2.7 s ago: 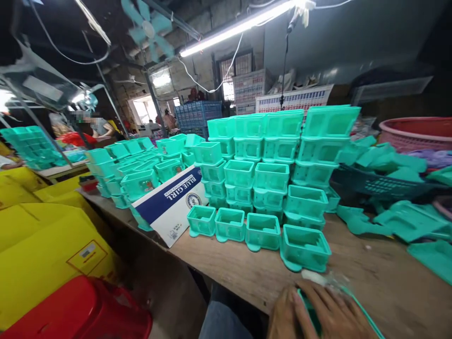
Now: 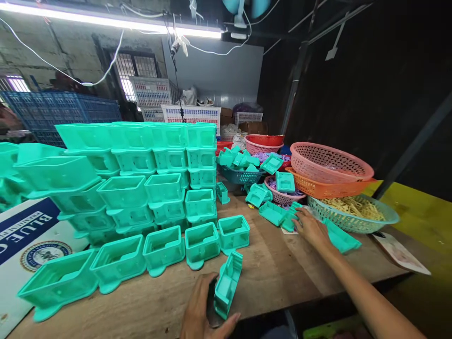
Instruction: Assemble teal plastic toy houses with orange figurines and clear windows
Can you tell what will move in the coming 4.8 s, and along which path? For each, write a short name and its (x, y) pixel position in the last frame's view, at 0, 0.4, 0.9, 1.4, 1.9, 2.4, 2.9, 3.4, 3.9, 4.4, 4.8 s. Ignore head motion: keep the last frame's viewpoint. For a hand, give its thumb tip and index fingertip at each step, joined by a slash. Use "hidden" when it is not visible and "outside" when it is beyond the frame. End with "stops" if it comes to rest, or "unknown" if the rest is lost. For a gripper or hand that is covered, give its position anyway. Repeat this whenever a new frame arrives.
teal house half with ribs: (291, 218) (278, 270) (257, 280) (243, 288) stops
left hand: (230, 310)/(216, 275) (247, 314)/(229, 247) (245, 338)/(226, 251) (241, 335)/(223, 258) (240, 332)/(222, 258) (241, 331)/(221, 258) (242, 329)/(221, 258) (242, 330)/(220, 258) (243, 328)/(221, 258) (243, 331)/(221, 258) (243, 334)/(219, 258)
right hand: (295, 216)/(291, 216) (286, 282)/(278, 276) (264, 302)/(269, 246) (241, 337)/(239, 259) (238, 338)/(238, 257) outside/(242, 250) outside/(242, 252) stops

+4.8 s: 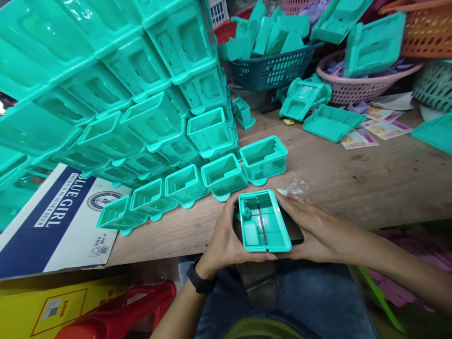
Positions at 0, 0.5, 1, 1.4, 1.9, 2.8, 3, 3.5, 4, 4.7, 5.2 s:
teal house half with inner ledge: (251, 222) (243, 222) (243, 218) (248, 216) (253, 218) (256, 220) (258, 220) (254, 219) (254, 219) (252, 219) (251, 216)
teal house half with ribs: (275, 220) (264, 225) (261, 230) (262, 232) (264, 236) (262, 244) (264, 245) (260, 242) (261, 241) (259, 240) (257, 239)
left hand: (280, 260)/(245, 192) (277, 272)/(244, 192) (270, 260)/(241, 203) (266, 267)/(243, 206) (260, 270)/(244, 208) (262, 264)/(235, 210) (261, 260)/(239, 215) (262, 260)/(241, 219) (258, 251)/(242, 223) (261, 253)/(241, 224) (266, 257)/(232, 209)
right hand: (276, 256)/(273, 184) (265, 248)/(273, 190) (266, 243)/(268, 198) (268, 238)/(272, 216) (265, 246)/(267, 205) (287, 216)/(260, 201) (287, 217)/(259, 203) (283, 202)/(251, 197) (286, 199)/(261, 207) (284, 196)/(259, 207) (275, 199)/(255, 206)

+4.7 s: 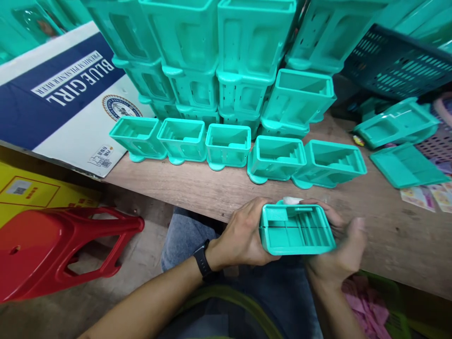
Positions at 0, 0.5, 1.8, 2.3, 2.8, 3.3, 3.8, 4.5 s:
teal house half with inner ledge: (295, 217) (290, 212) (296, 208) (300, 205) (302, 209) (293, 208) (294, 219) (322, 221)
teal house half with ribs: (299, 241) (291, 235) (295, 233) (299, 229) (302, 233) (295, 231) (297, 244) (313, 245)
left hand: (287, 250)/(279, 215) (286, 255)/(275, 196) (302, 264)/(312, 203) (319, 271)/(311, 205) (309, 263)/(307, 211) (295, 259)/(272, 205) (309, 277)/(302, 215) (343, 286)/(316, 210)
right hand: (365, 217)/(306, 209) (348, 214)/(299, 205) (354, 216)/(297, 198) (366, 216)/(306, 193) (377, 221)/(310, 203) (408, 225)/(343, 188) (393, 235)/(310, 207) (413, 232)/(323, 198)

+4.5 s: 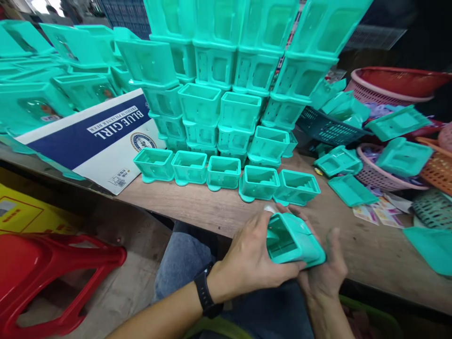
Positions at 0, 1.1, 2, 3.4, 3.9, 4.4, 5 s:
teal house half with inner ledge: (297, 230) (299, 238) (278, 227) (328, 164) (304, 159) stops
teal house half with ribs: (293, 251) (296, 261) (282, 247) (322, 174) (302, 167) stops
teal house half with inner ledge: (339, 162) (339, 162) (339, 162) (339, 162) (333, 163) (345, 184) (305, 229)
left hand: (307, 268)/(286, 215) (317, 283)/(296, 216) (273, 259)/(276, 216) unknown
right hand: (337, 222)/(292, 208) (322, 218)/(290, 217) (318, 221)/(282, 213) (324, 175)/(316, 173) (349, 156)/(356, 157) (383, 184)/(370, 174) (366, 201)/(355, 195)

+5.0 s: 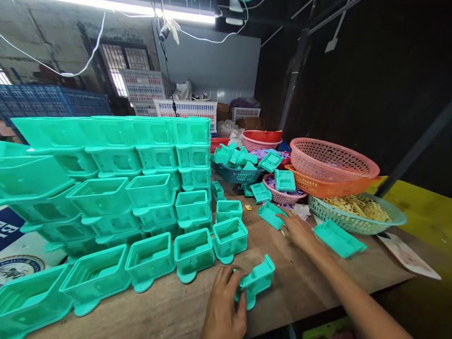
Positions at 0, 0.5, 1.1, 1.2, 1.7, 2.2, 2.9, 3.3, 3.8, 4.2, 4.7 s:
teal house half with inner ledge: (256, 280) (225, 301) (219, 300) (213, 303) (210, 301) (214, 304) (210, 310) (209, 311) stops
teal house half with ribs: (273, 216) (291, 264) (276, 279) (266, 299) (250, 332) (234, 301) (233, 304) stops
left hand: (239, 291)/(250, 275) (207, 290)/(206, 264) (226, 334)/(206, 265) outside/(202, 266) outside/(199, 263) outside/(204, 264) outside/(207, 270) outside/(208, 272) outside/(209, 272) outside/(211, 271) outside/(210, 273)
right hand: (282, 223)/(275, 221) (271, 270)/(269, 265) (282, 280)/(278, 261) (272, 308)/(269, 273) (245, 307)/(236, 300) outside/(231, 269) outside/(223, 263) outside/(227, 260) outside/(225, 261) outside/(223, 261) outside/(230, 258)

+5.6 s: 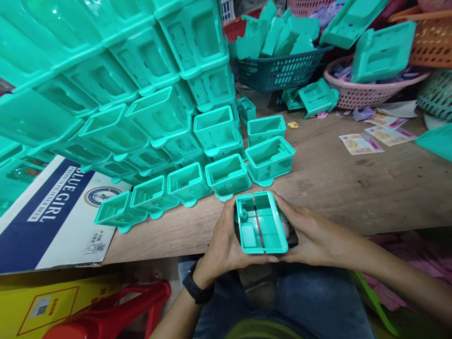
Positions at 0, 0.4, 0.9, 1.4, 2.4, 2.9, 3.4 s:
teal house half with ribs: (273, 222) (274, 222) (271, 222) (271, 223) (262, 226) (260, 232) (262, 232)
left hand: (282, 264)/(246, 194) (281, 264)/(248, 196) (278, 262)/(246, 194) (281, 271)/(246, 194) (271, 254)/(238, 212) (257, 258)/(238, 209) (260, 251)/(239, 214)
right hand: (270, 255)/(258, 182) (271, 253)/(254, 187) (269, 253)/(260, 183) (266, 254)/(258, 185) (269, 249)/(264, 202) unknown

